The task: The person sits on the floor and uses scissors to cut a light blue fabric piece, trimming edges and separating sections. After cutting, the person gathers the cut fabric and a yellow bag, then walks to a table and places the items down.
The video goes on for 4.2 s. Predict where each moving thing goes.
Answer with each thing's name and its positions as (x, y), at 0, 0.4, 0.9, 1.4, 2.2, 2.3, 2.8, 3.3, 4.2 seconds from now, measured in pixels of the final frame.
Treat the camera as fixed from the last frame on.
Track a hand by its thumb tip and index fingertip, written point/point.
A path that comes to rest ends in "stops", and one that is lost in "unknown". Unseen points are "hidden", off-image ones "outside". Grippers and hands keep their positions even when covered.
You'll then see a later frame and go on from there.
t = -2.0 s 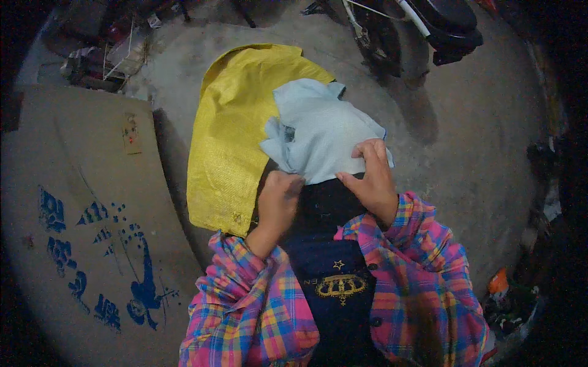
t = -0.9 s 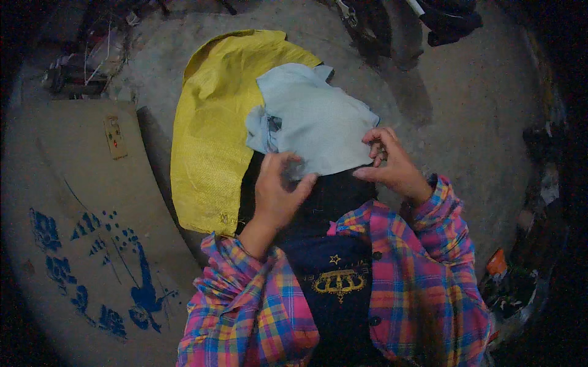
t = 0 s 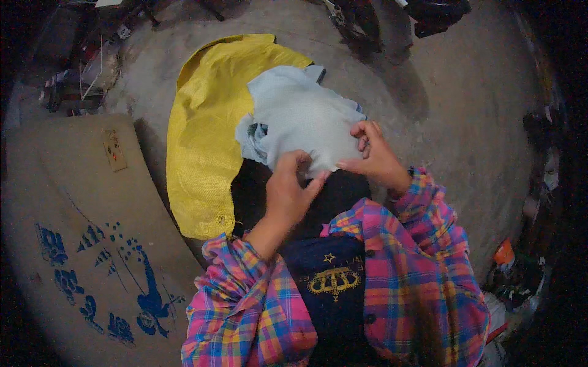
light blue denim garment: (301, 121) (300, 120) (304, 116) (303, 118) (308, 122) (306, 122) (306, 122) (247, 92) (300, 17)
small blue-handled scissors: (302, 169) (290, 170) (295, 159) (285, 161) (251, 116) (254, 115) (247, 102) (177, 103) (106, 69)
left hand: (322, 177)/(305, 161) (307, 178)/(298, 158) (308, 169)/(295, 152) (298, 172)/(285, 153) (260, 110)/(256, 123) (269, 110)/(267, 122) (266, 101)/(266, 94) (179, 73)/(176, 65) (110, 30)/(109, 29)
right hand: (343, 166)/(353, 135) (349, 163)/(350, 137) (339, 161)/(346, 131) (345, 158)/(344, 133) (376, 131)/(359, 129) (372, 135)/(359, 132) (371, 95)/(361, 82) (311, 118)/(313, 108) outside

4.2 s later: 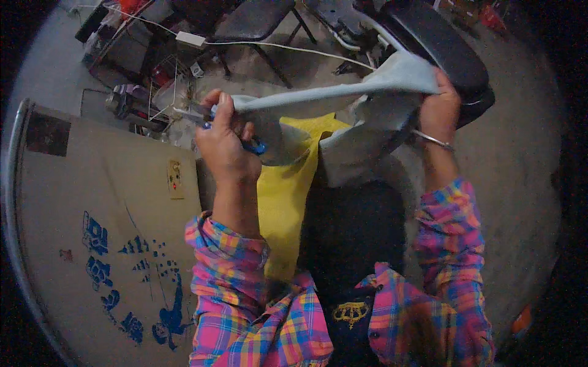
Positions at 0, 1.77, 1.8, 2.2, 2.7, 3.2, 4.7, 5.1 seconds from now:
light blue denim garment: (358, 110) (340, 212) (340, 212) (335, 212) stops
small blue-handled scissors: (216, 125) (292, 256) (296, 257) (308, 266) (317, 264) stops
left hand: (223, 95)/(220, 92) (289, 264)/(298, 262) (294, 266)/(302, 264) (306, 274)/(312, 274) (317, 273)/(312, 263) (320, 272)/(318, 262) stops
right hand: (430, 95)/(424, 67) (331, 249)/(323, 256) (331, 246)/(324, 253) (328, 249)/(327, 251) (331, 249)/(329, 252) (330, 255)/(328, 259) stops

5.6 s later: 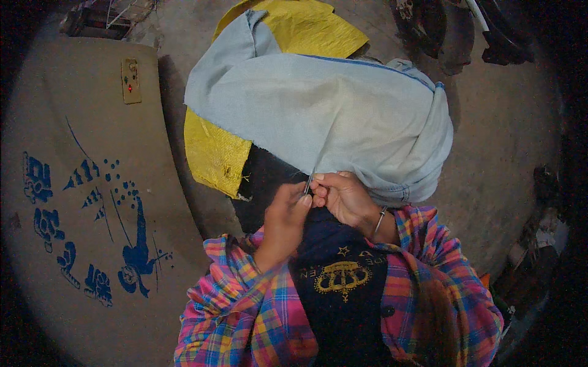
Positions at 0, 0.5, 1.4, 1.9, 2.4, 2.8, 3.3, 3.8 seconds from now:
left hand: (308, 198)/(307, 185) (307, 197)/(304, 189) (310, 200)/(308, 191) (301, 196)/(302, 188) (305, 206)/(302, 197) (308, 205)/(308, 196) stops
right hand: (319, 176)/(315, 184) (319, 176)/(314, 188) (323, 173)/(317, 185) (325, 175)/(323, 183) (323, 181)/(319, 187) (321, 184)/(313, 196) (321, 188)/(314, 202) (323, 190)/(312, 198)

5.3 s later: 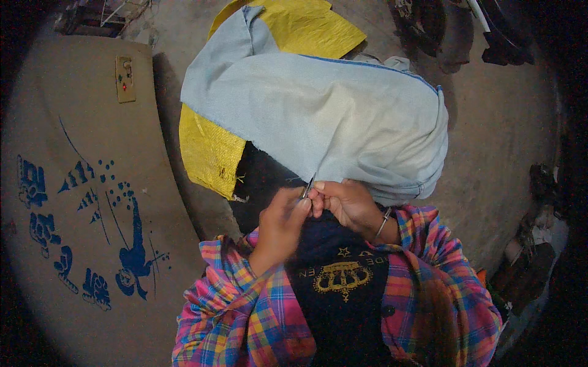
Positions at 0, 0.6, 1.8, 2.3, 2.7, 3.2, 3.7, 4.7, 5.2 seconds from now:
left hand: (307, 202)/(307, 192) (309, 203)/(311, 195) (308, 201)/(306, 195) (310, 201)/(309, 196) (304, 201)/(302, 194) (303, 200)/(301, 197) (304, 200)/(300, 203) (306, 203)/(305, 206) (306, 203)/(305, 207)
right hand: (319, 187)/(308, 198) (321, 188)/(309, 197) (318, 190)/(312, 209) (319, 187)/(309, 208) (319, 190)/(311, 204) (319, 194)/(307, 207) stops

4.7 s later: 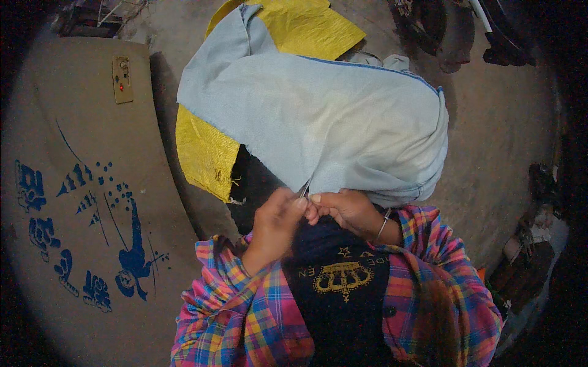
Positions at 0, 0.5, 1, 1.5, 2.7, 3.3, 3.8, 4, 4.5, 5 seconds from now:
left hand: (304, 203)/(303, 206) (304, 203)/(303, 207) (303, 207)/(299, 200) (310, 196)/(305, 193) (309, 198)/(306, 197) (308, 198)/(309, 193) (307, 199)/(307, 196) stops
right hand: (318, 199)/(306, 211) (317, 197)/(305, 211) (318, 201)/(306, 215) (315, 200)/(320, 218) (327, 180)/(315, 182) (324, 178)/(307, 189) (325, 191)/(304, 188) (324, 179)/(308, 195) (325, 175)/(311, 193) (324, 180)/(310, 196)

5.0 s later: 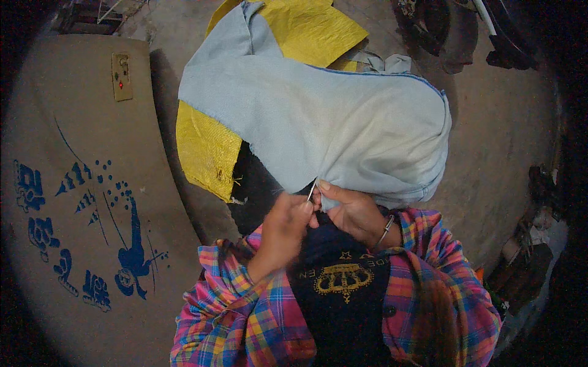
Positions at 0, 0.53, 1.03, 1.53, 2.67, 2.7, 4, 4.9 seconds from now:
light blue denim garment: (331, 125) (331, 124) (327, 120) (324, 118) (362, 113) (361, 113) (360, 148) (347, 127)
small blue-handled scissors: (311, 194) (310, 194) (161, 101) (193, 96) (260, 121) (260, 121) (250, 129) (219, 89)
left hand: (309, 203)/(312, 201) (308, 209)/(308, 205) (180, 104)/(171, 103) (200, 95)/(196, 100) (271, 127)/(266, 120) (271, 127)/(266, 120) (264, 132)/(258, 127) (230, 87)/(224, 89)
right hand: (326, 183)/(311, 200) (327, 185)/(316, 196) (326, 190)/(314, 188) (323, 188)/(315, 191) (455, 145)/(451, 141) (449, 144)/(446, 142) (493, 174)/(509, 135) (386, 79)/(374, 76)

